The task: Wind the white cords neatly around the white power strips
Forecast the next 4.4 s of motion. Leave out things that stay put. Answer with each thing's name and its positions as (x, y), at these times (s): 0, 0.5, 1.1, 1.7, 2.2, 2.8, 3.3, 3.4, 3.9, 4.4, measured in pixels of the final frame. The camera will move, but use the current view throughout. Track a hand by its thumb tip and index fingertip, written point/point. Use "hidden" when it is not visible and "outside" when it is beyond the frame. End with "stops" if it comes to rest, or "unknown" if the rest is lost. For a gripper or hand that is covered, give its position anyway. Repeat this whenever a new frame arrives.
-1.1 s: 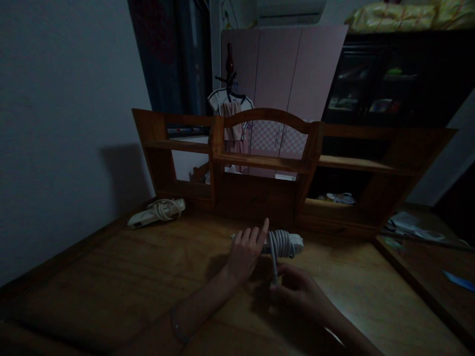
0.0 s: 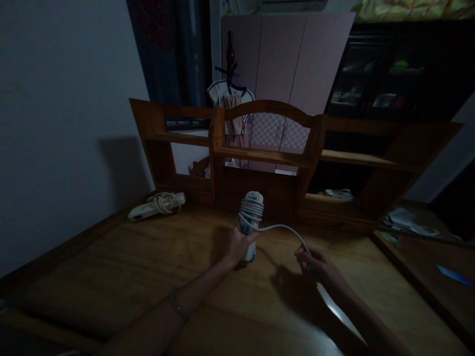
white power strip with blue sockets and cord: (249, 227) (285, 266) (252, 222) (247, 227) (258, 233) (261, 234) (280, 264) (286, 267) (261, 229) (257, 226)
left hand: (258, 231)/(251, 222) (272, 269)/(288, 249) (261, 234)/(251, 217) (254, 224)/(251, 225) (267, 236)/(260, 223) (271, 243)/(260, 218) (277, 277)/(288, 248) (283, 284)/(291, 252) (267, 243)/(258, 215) (264, 235)/(254, 218)
right hand: (299, 250)/(300, 261) (367, 242)/(351, 245) (307, 244)/(303, 241) (305, 249)/(302, 236) (311, 251)/(308, 237) (297, 261)/(286, 271) (341, 240)/(344, 233) (339, 235)/(340, 230) (298, 251)/(295, 240) (293, 265)/(287, 264)

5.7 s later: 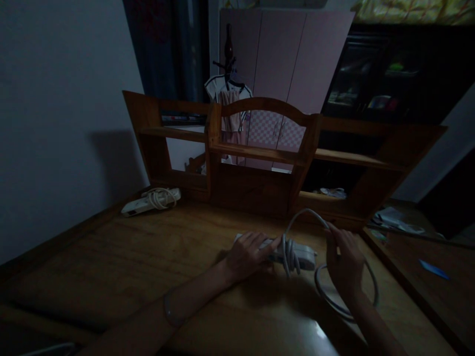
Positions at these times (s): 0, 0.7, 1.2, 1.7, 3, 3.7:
white power strip with blue sockets and cord: (275, 251) (258, 228) (275, 259) (253, 227) (260, 232) (256, 224)
left hand: (276, 265)/(282, 238) (257, 240)/(258, 213) (272, 263)/(290, 252) (261, 238)/(250, 217) (259, 242)/(266, 216) (263, 238)/(250, 207)
right hand: (328, 237)/(323, 225) (300, 267)/(295, 261) (340, 234)/(341, 223) (293, 245)/(293, 237) (287, 260)/(281, 258) (306, 241)/(303, 240)

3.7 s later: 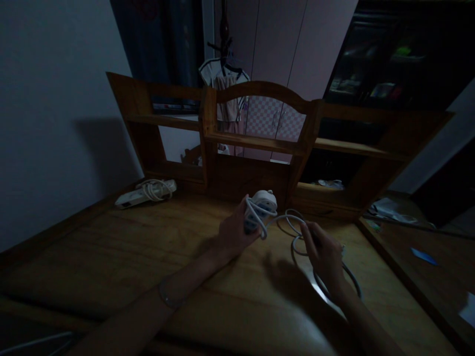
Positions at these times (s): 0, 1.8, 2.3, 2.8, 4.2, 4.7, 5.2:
white power strip with blue sockets and cord: (254, 215) (235, 217) (250, 237) (244, 257) (248, 249) (233, 210) (236, 211)
left hand: (260, 229)/(248, 198) (238, 207)/(241, 214) (259, 234)/(257, 224) (234, 246)/(251, 255) unknown
right hand: (303, 231)/(301, 230) (283, 243)/(282, 245) (317, 233)/(313, 228) (336, 221)/(334, 218) (284, 246)/(273, 229) (274, 251)/(271, 251) (279, 244)/(278, 239)

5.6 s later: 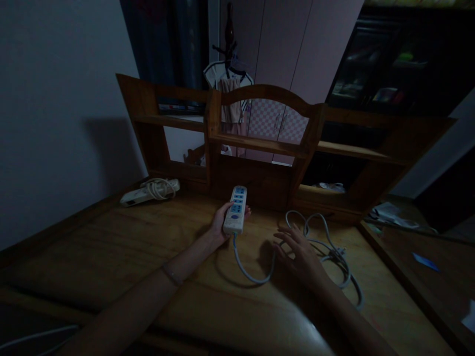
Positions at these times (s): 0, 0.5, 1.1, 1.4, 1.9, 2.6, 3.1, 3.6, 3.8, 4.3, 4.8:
white power strip with blue sockets and cord: (236, 209) (238, 213) (240, 209) (243, 210) (262, 238) (269, 267) (266, 250) (256, 235) (250, 231) (258, 245) (266, 263)
left hand: (234, 204)/(243, 201) (238, 206)/(248, 205) (241, 203)/(247, 202) (244, 208)/(254, 206) (260, 235)/(272, 228) (263, 276)/(282, 256) (265, 252)/(281, 256) (259, 224)/(270, 231) (255, 216)/(267, 220) (264, 231)/(274, 241) (270, 251)/(280, 264)
right hand: (278, 247)/(275, 238) (262, 284)/(256, 249) (263, 270)/(258, 270) (270, 261)/(271, 265) (282, 254)/(291, 250) (309, 244)/(305, 233) (312, 235)/(311, 228) (312, 231)/(311, 224) (311, 229)/(311, 223) (314, 228)/(316, 225) (309, 230)/(309, 229)

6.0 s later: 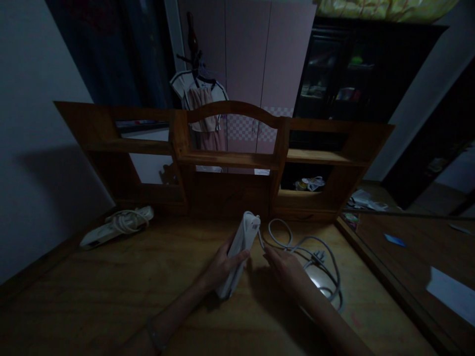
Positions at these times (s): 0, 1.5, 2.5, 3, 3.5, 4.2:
white power strip with blue sockets and cord: (238, 253) (237, 258) (260, 290) (263, 290) (241, 250) (236, 261)
left hand: (247, 250)/(246, 238) (239, 261)/(258, 249) (260, 294)/(278, 292) (261, 306)/(274, 286) (248, 263)/(241, 237) (239, 244)/(244, 244)
right hand: (268, 259)/(261, 248) (263, 277)/(269, 273) (273, 281)/(285, 275) (270, 257)/(273, 275) (264, 262)/(265, 269) (262, 264)/(264, 268)

